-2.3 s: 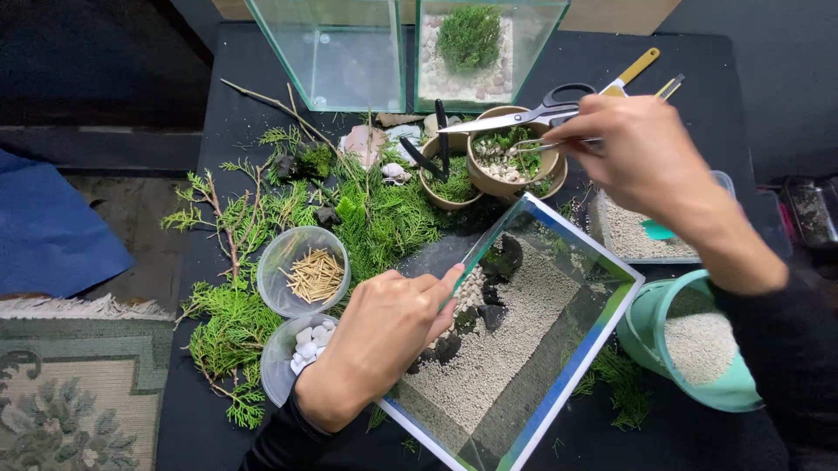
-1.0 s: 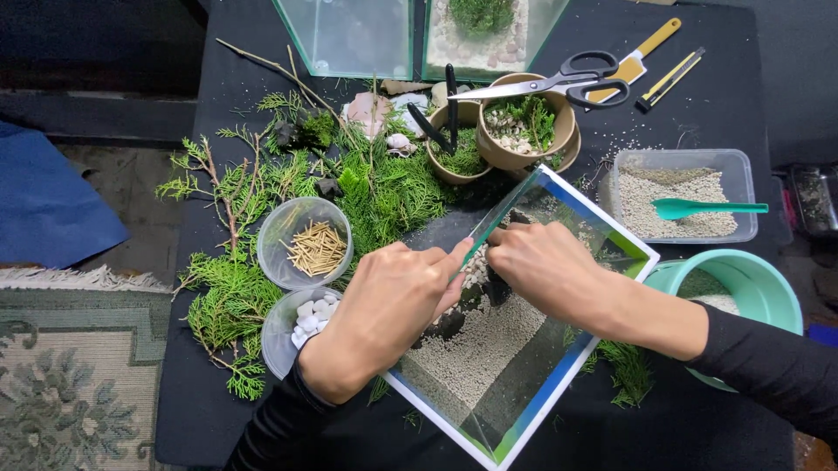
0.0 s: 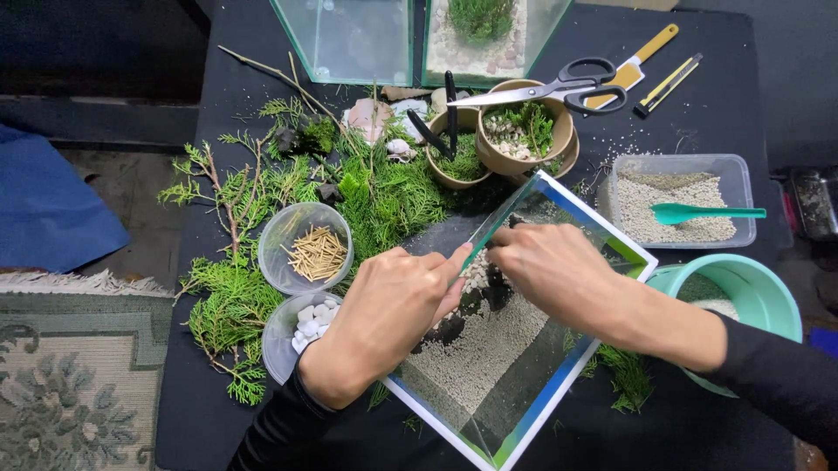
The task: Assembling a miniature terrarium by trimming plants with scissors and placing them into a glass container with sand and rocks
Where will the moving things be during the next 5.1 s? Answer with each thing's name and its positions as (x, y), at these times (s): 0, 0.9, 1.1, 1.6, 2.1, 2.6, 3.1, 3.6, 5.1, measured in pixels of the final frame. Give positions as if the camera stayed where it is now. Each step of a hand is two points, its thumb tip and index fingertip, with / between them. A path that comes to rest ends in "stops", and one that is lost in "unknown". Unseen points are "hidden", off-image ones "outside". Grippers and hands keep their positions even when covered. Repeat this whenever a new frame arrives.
metal tweezers: hidden (557, 120) (550, 125) (543, 124) (550, 121) (611, 217) hidden hidden hidden
left hand: (466, 273)/(461, 256) (460, 288)/(468, 246) (460, 281)/(467, 249) (462, 278)/(461, 256) (464, 273)/(449, 271) (465, 276)/(459, 258) (462, 273)/(465, 250) stops
right hand: (518, 254)/(520, 267) (559, 127)/(554, 117) (558, 124)/(546, 121) (557, 126)/(541, 118) (557, 125)/(550, 118) (604, 238)/(582, 219) (512, 253)/(524, 264) (508, 249)/(522, 262) (510, 251)/(522, 273)

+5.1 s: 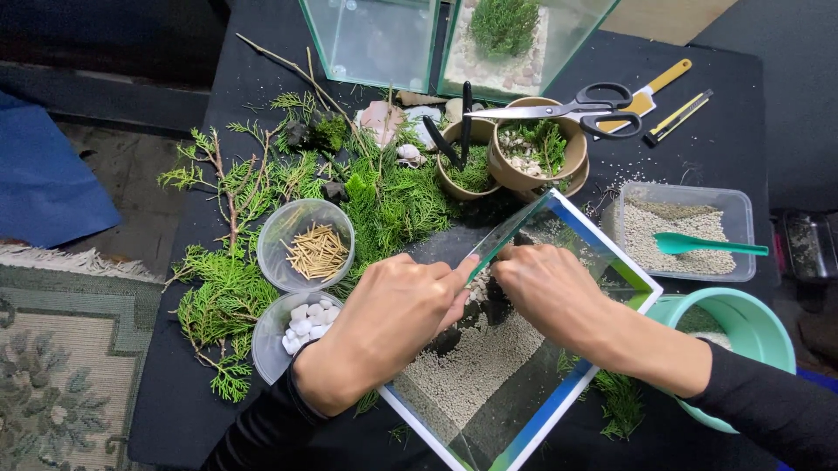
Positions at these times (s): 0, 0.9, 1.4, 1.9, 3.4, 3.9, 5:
metal tweezers: hidden (645, 157) (559, 136) (555, 139) hidden hidden (566, 140)
left hand: (467, 289)/(474, 261) (467, 290)/(466, 265) (466, 290)/(472, 262) (467, 288)/(472, 262) (467, 286)/(471, 261) (468, 284)/(468, 263) (479, 316)/(471, 250)
right hand: (513, 267)/(524, 290) (642, 169)/(639, 148) (566, 150)/(561, 136) (566, 142)/(562, 134) (521, 270)/(524, 283) (514, 273)/(516, 280) (581, 146)/(563, 136)

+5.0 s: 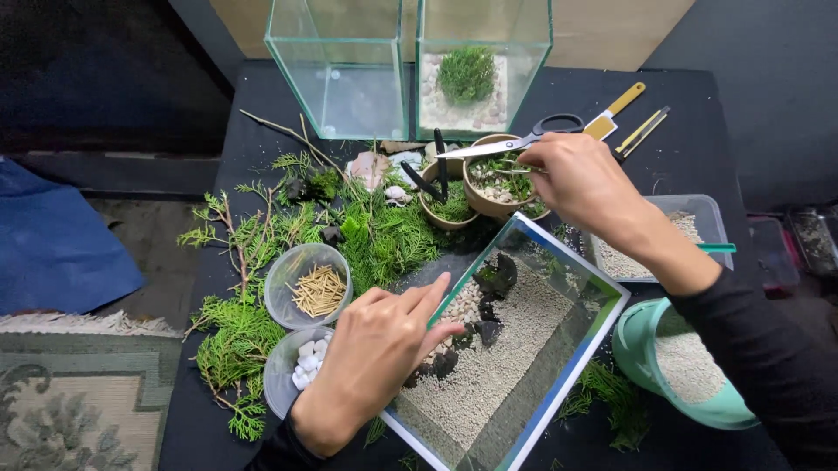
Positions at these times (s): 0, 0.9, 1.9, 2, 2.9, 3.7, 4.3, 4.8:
metal tweezers: (526, 169) (515, 170) (534, 175) (547, 178) hidden hidden hidden hidden
left hand: (460, 333)/(447, 275) (462, 338)/(450, 288) (461, 316)/(457, 269) (457, 309)/(452, 274) (459, 298)/(454, 283) stops
right hand: (539, 172)/(524, 165) (514, 175)/(508, 167) (528, 179)/(520, 170) (550, 185)/(536, 177) (499, 287)/(503, 298) (497, 298)/(491, 309) stops

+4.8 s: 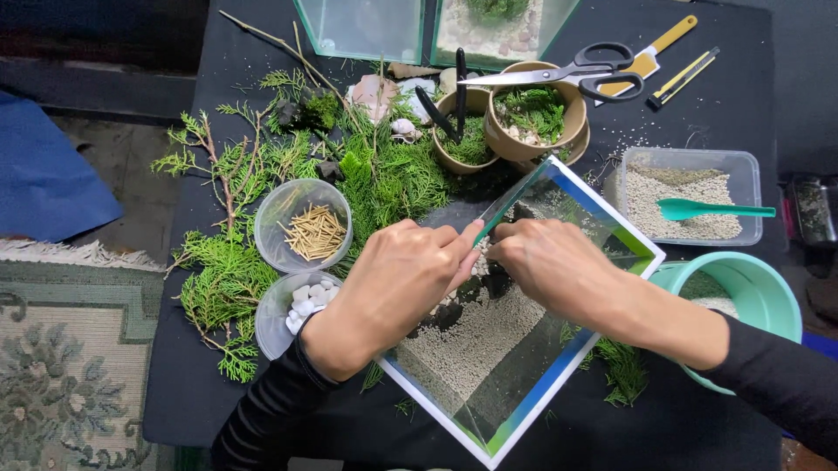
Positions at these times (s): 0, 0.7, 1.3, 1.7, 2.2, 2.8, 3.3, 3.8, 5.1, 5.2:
metal tweezers: hidden (585, 110) (573, 106) (562, 111) (556, 110) (625, 220) hidden hidden hidden hidden
right hand: (509, 249)/(506, 261) (586, 114)/(577, 104) (573, 117)/(569, 102) (565, 115)/(553, 107) (569, 111)/(553, 107) (619, 231)/(590, 219) (536, 251)/(528, 247) (532, 245)/(526, 241) (522, 235)/(521, 248) (518, 233)/(522, 251)

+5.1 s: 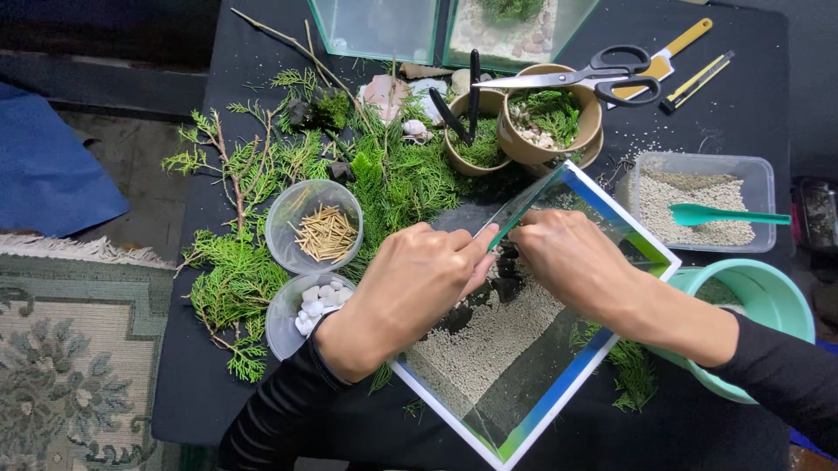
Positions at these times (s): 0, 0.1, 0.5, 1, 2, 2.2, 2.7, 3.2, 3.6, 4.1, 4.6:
metal tweezers: hidden hidden hidden hidden hidden hidden (634, 113) (579, 112) (578, 118) (575, 123) (576, 125)
right hand: (534, 240)/(532, 253) (530, 238)/(533, 256) (530, 242)/(531, 258) (531, 243)/(529, 259) (528, 241)/(533, 259) (533, 248)/(527, 256) (637, 121)/(628, 100) (582, 124)/(576, 105) (581, 131)/(577, 110) (572, 133)/(569, 117) (572, 136)/(573, 119)

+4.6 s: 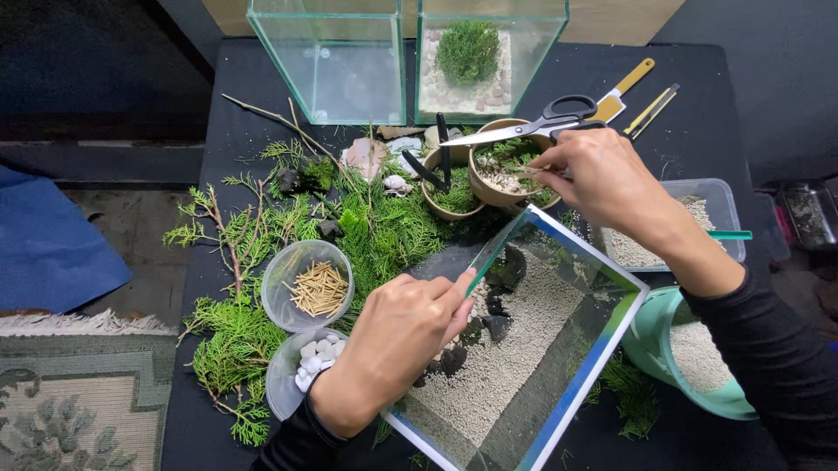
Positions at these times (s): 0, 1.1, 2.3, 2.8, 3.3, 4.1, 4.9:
metal tweezers: (537, 170) (567, 168) hidden hidden hidden (526, 282) (597, 364)
left hand: (470, 305)/(473, 273) (472, 305)/(473, 277) (467, 300)/(459, 296) (466, 301)/(462, 291) (467, 300)/(463, 290) (473, 299)/(467, 282) (454, 346)/(439, 309)
right hand: (534, 180)/(534, 165) (557, 176)/(549, 161) (518, 286)/(511, 300) (518, 287)/(510, 297) (519, 284)/(505, 292) (533, 296)/(522, 283) (608, 370)/(616, 363)

